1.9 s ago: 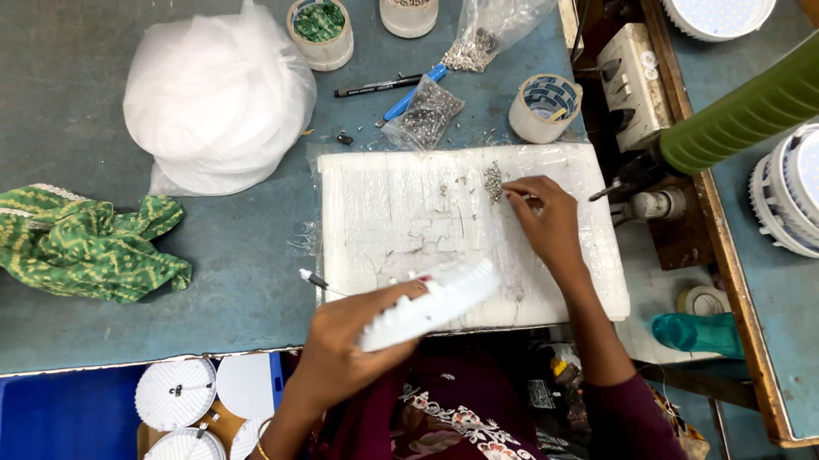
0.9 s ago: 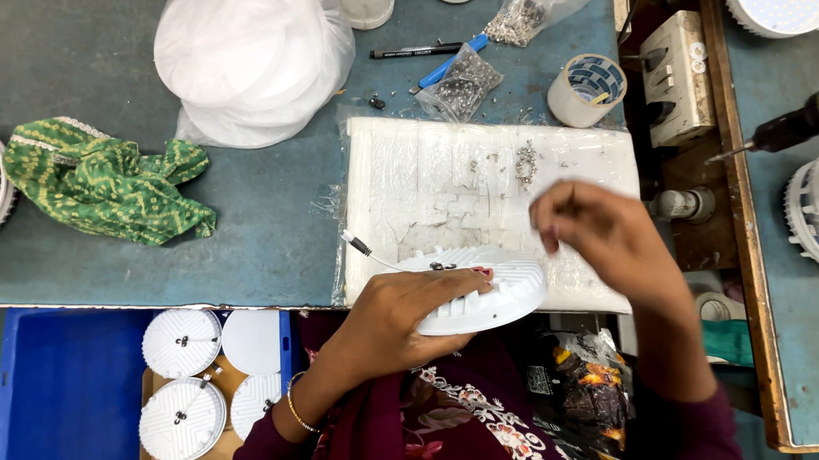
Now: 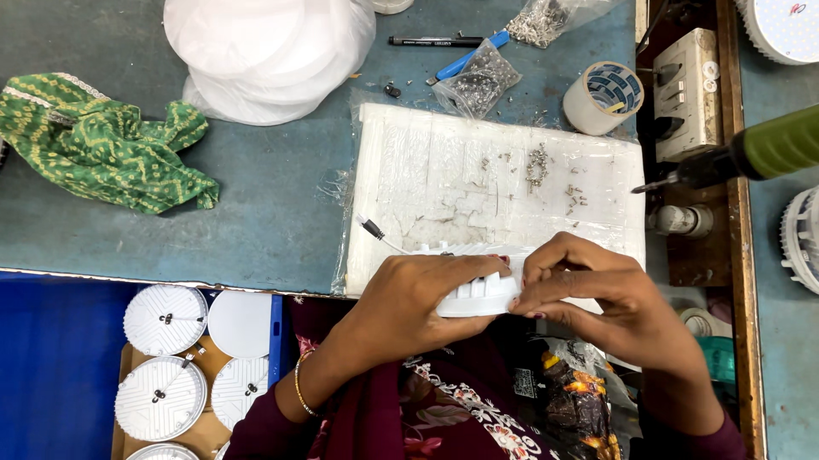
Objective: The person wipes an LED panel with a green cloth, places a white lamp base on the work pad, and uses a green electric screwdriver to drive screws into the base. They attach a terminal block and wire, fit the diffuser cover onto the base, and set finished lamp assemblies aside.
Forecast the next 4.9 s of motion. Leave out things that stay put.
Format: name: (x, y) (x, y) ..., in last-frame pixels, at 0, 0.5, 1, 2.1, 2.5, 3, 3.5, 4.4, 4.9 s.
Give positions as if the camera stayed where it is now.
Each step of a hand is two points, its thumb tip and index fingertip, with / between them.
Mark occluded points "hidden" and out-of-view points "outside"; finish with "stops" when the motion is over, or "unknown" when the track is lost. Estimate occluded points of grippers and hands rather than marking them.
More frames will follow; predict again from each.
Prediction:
white round lamp with cover and wire: (471, 284) (476, 281) (476, 281) (481, 280) (483, 281) (484, 282) (484, 278) (448, 229) (465, 226)
green electric screwdriver: (755, 153) (755, 153) (755, 153) (758, 202) (718, 302) (691, 302) (653, 322) (777, 188) outside
left hand: (489, 321)/(499, 265) (491, 315)/(503, 261) (491, 315)/(506, 260) (489, 310)/(505, 262) (491, 313)/(507, 265) (491, 314)/(509, 266) (497, 310)/(508, 262) (386, 206)/(395, 180) (377, 217)/(380, 180)
right hand: (537, 316)/(520, 302) (537, 303)/(540, 284) (539, 303)/(550, 263) (815, 164)/outside (777, 315)/(784, 306) (814, 334)/(814, 337) (756, 390)/(809, 378) outside (524, 266)/(528, 232)

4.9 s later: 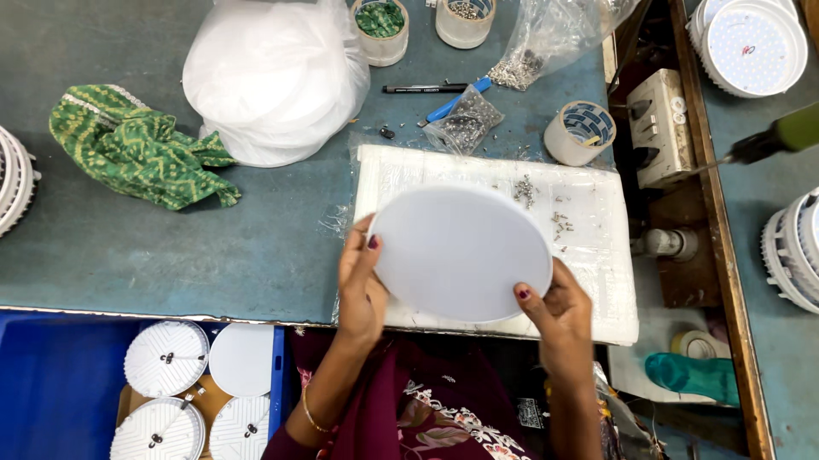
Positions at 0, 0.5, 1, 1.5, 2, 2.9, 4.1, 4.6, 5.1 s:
white round lamp with cover and wire: (459, 253) (471, 285) (463, 325) (448, 308) (453, 305) (457, 307) stops
green electric screwdriver: (781, 138) (781, 138) (781, 138) (781, 138) (781, 138) (781, 138) (781, 138) (711, 236) (640, 296)
left hand: (377, 246)/(379, 213) (413, 291)/(430, 256) (442, 345)/(463, 293) (440, 343)/(447, 296) (462, 335)/(467, 293) (493, 338)/(492, 298) (492, 331)/(494, 292) (496, 327)/(499, 293) (497, 325)/(501, 290)
right hand: (517, 290)/(520, 258) (517, 317)/(516, 270) (489, 350)/(485, 306) (538, 220)/(531, 207) (532, 211)/(529, 200) (526, 337)/(525, 326) unknown

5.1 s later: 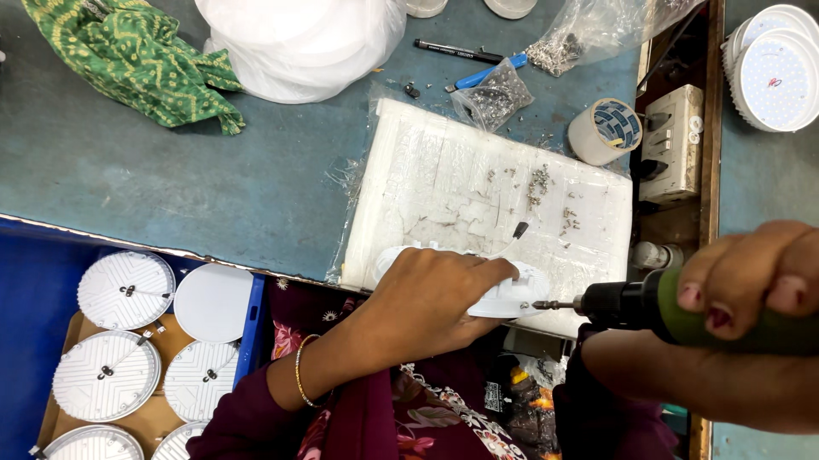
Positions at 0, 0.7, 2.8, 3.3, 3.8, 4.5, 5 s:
white round lamp with cover and wire: (467, 282) (467, 282) (142, 332) (197, 299) (215, 305) stops
white lamp base with LED panel: hidden hidden hidden hidden hidden outside (767, 344)
green electric screwdriver: (685, 307) (642, 311) hidden hidden (781, 194) stops
left hand: (499, 311)/(509, 277) (502, 313)/(510, 276) (131, 316)/(126, 315) (253, 315)/(246, 282) (203, 303)/(180, 279) (288, 238)/(288, 225) (272, 170)/(249, 143)
right hand: outside/(781, 326) (609, 366)/(717, 314) unknown

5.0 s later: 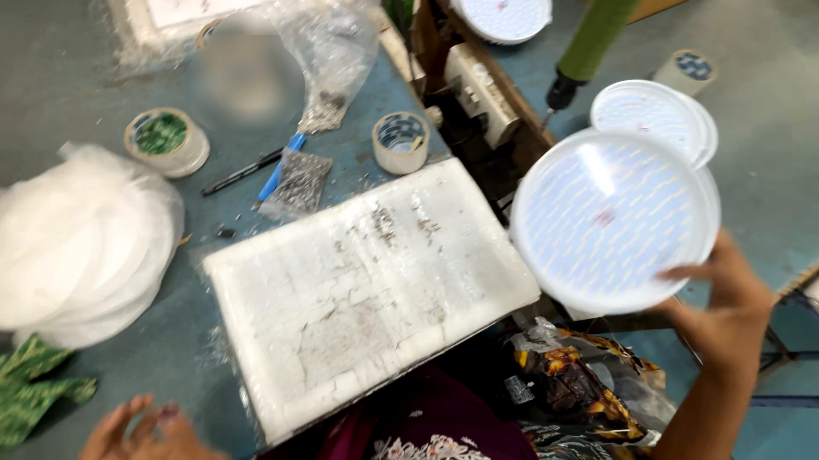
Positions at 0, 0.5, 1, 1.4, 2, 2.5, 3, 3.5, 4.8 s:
white lamp base with LED panel: (612, 220) (366, 315) (345, 319) (345, 319) (364, 316) stops
green patterned cloth: (36, 383) (36, 383) (53, 456) (342, 379) (364, 277) (365, 273) (397, 365) (418, 321) (328, 299)
left hand: (161, 380)/(119, 379) (126, 324)/outside outside (328, 378)/(306, 336) (302, 319)/(298, 298) (304, 319)/(300, 298) (302, 321)/(297, 299) (303, 321)/(297, 297) (295, 311)/(301, 296)
right hand: (639, 298)/(660, 272) (431, 362)/(431, 331) (441, 354)/(431, 316) (364, 387)/(342, 349) (377, 280)/(372, 255) (389, 281)/(381, 256) (411, 373)/(415, 346) (425, 333)/(428, 311) (333, 309)/(328, 279)

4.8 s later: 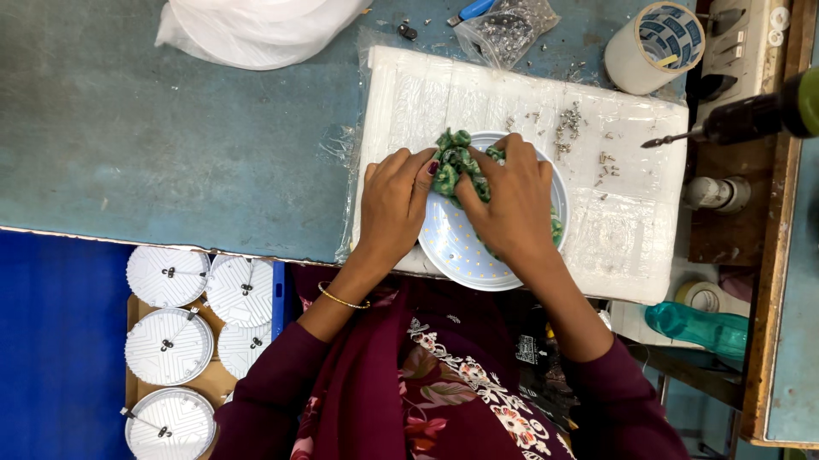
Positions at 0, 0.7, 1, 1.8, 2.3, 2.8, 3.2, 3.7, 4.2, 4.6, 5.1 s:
white lamp base with LED panel: (491, 211) (490, 213) (490, 213) (492, 211) (493, 209) (493, 210) (494, 209) (492, 216) (491, 212) (506, 204) (508, 192)
green patterned cloth: (467, 172) (532, 225) (550, 208) (505, 254) (508, 244) (502, 241) (501, 238) (545, 194) (118, 134) outside outside
left hand: (432, 163)/(434, 152) (420, 161)/(440, 157) (437, 169)/(441, 158) (432, 171)/(438, 154) (433, 171)/(438, 151) (434, 170)/(439, 151) (434, 169)/(438, 151) (463, 227)/(443, 153) (161, 162)/(63, 102) (203, 161)/(81, 105) (354, 138)/(352, 105)
right hand: (458, 185)/(468, 152) (533, 207)/(528, 199) (546, 185)/(550, 167) (505, 272)/(484, 242) (510, 270)/(483, 239) (505, 267)/(482, 234) (491, 247)/(472, 213) (561, 180)/(583, 142) (471, 298)/(473, 274) (509, 281)/(522, 268) (591, 233)/(581, 202)

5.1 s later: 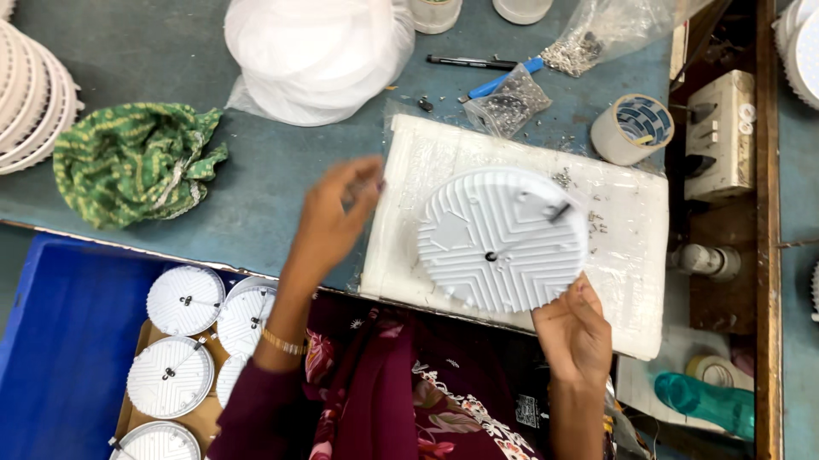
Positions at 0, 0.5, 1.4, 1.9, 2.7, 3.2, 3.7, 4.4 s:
white lamp base with LED panel: (502, 240) (477, 252) (482, 243) (474, 252) (495, 237) (480, 264) (412, 224) (362, 211)
translucent white diffuser cover: (303, 28) (305, 32) (485, 270) (555, 370) (511, 337) (487, 321) (540, 275) (533, 271)
left hand: (372, 184)/(372, 159) (331, 60)/(321, 55) (423, 299)/(448, 279) (496, 210)/(500, 187) (482, 254)/(483, 218) (459, 296)/(488, 241) (391, 209)/(384, 181) (158, 176)/(65, 134)
right hand: (578, 283)/(570, 255) (488, 327)/(484, 325) (535, 290)/(540, 269) (656, 383)/(651, 389) (592, 357)/(592, 361) (554, 345)/(556, 341) (587, 334)/(581, 335) (595, 333)/(580, 317)

